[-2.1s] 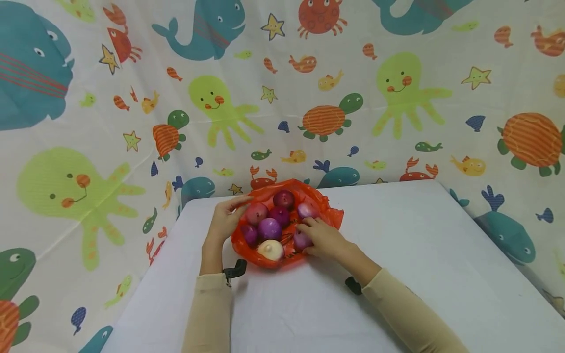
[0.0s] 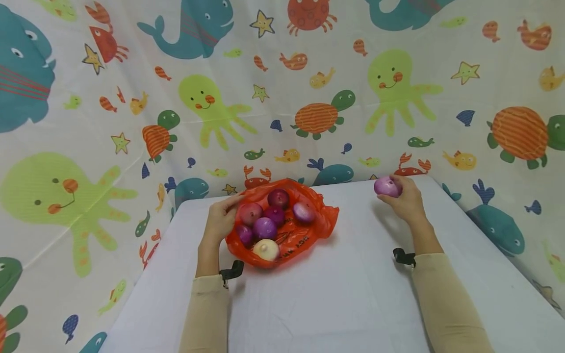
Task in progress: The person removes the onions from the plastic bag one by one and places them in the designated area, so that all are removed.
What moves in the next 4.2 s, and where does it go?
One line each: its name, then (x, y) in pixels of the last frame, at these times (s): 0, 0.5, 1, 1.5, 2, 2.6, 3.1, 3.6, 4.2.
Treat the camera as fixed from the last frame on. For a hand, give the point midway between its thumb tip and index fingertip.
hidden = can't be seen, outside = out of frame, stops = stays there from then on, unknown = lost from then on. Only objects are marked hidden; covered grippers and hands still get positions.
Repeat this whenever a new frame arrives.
light purple oval onion: (387, 187) (406, 194) (415, 198) (420, 198) (411, 193) stops
pale pink and white onion: (304, 212) (304, 212) (304, 212) (304, 212) (304, 212) (304, 212) (296, 217) (289, 221) (289, 225)
right hand: (382, 186) (404, 191) (415, 196) (419, 196) (382, 167) (281, 212) (283, 214) (282, 225) (280, 226)

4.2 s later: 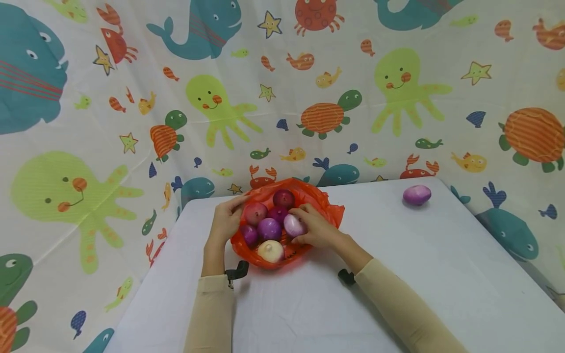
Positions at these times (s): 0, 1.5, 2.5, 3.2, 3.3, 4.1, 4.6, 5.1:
pale pink and white onion: (294, 226) (358, 183) (386, 195) (389, 198) (390, 198) stops
right hand: (285, 227) (349, 182) (383, 193) (384, 197) (385, 197) (342, 180) (302, 197) (265, 239)

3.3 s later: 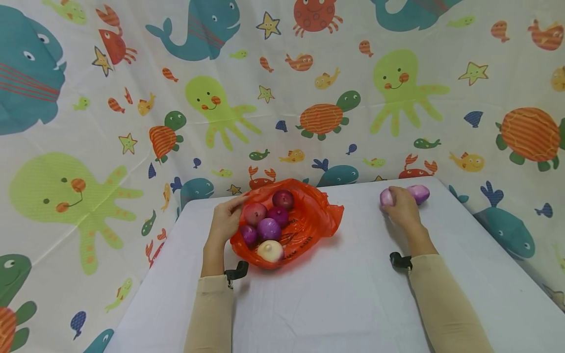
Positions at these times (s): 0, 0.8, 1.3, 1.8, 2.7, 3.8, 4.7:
cream white onion: (270, 251) (270, 251) (270, 251) (270, 251) (270, 253) (305, 198) (354, 184)
right hand: (383, 197) (341, 180) (301, 197) (264, 239) (261, 259) (299, 202) (348, 183)

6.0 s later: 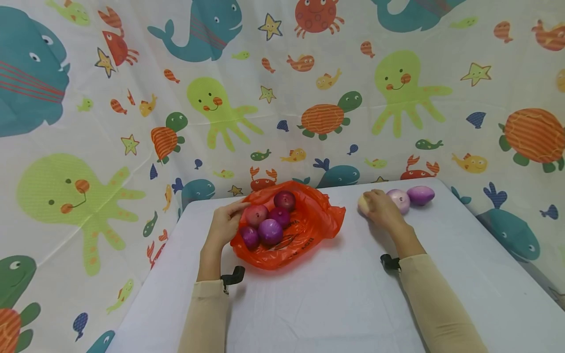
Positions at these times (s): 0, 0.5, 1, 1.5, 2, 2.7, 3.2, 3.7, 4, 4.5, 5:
bright purple round onion: (270, 231) (270, 231) (270, 231) (270, 231) (270, 231) (268, 233) (269, 231) (277, 212) (291, 202) (327, 186) (342, 182)
right hand: (362, 202) (362, 203) (351, 189) (318, 189) (271, 222) (259, 236) (260, 233) (269, 214) (284, 204) (321, 187) (337, 182)

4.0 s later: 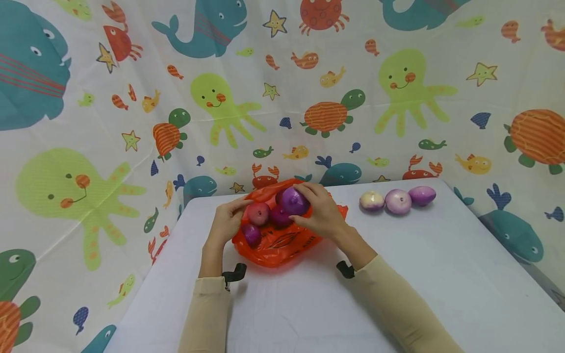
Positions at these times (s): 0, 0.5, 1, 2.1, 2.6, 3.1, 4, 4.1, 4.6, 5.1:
bright purple round onion: (294, 201) (330, 185) (345, 181) (353, 199) (350, 205) stops
right hand: (287, 203) (324, 185) (340, 181) (347, 199) (344, 207) (345, 206) (343, 199) (341, 193) (323, 188) (301, 198)

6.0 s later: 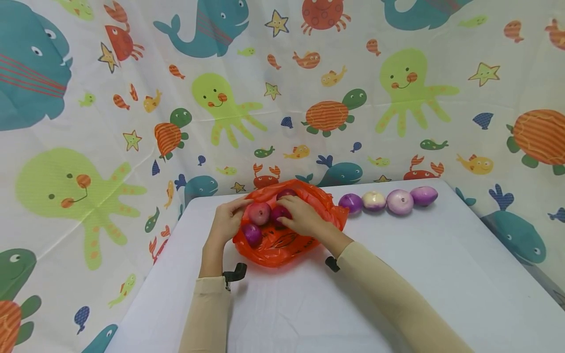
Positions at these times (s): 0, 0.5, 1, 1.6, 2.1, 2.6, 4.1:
dark magenta onion: (281, 216) (278, 217) (279, 219) (281, 215) (280, 210) (305, 194) (357, 185)
right hand: (270, 212) (269, 218) (270, 222) (271, 217) (269, 212) (295, 195) (348, 186)

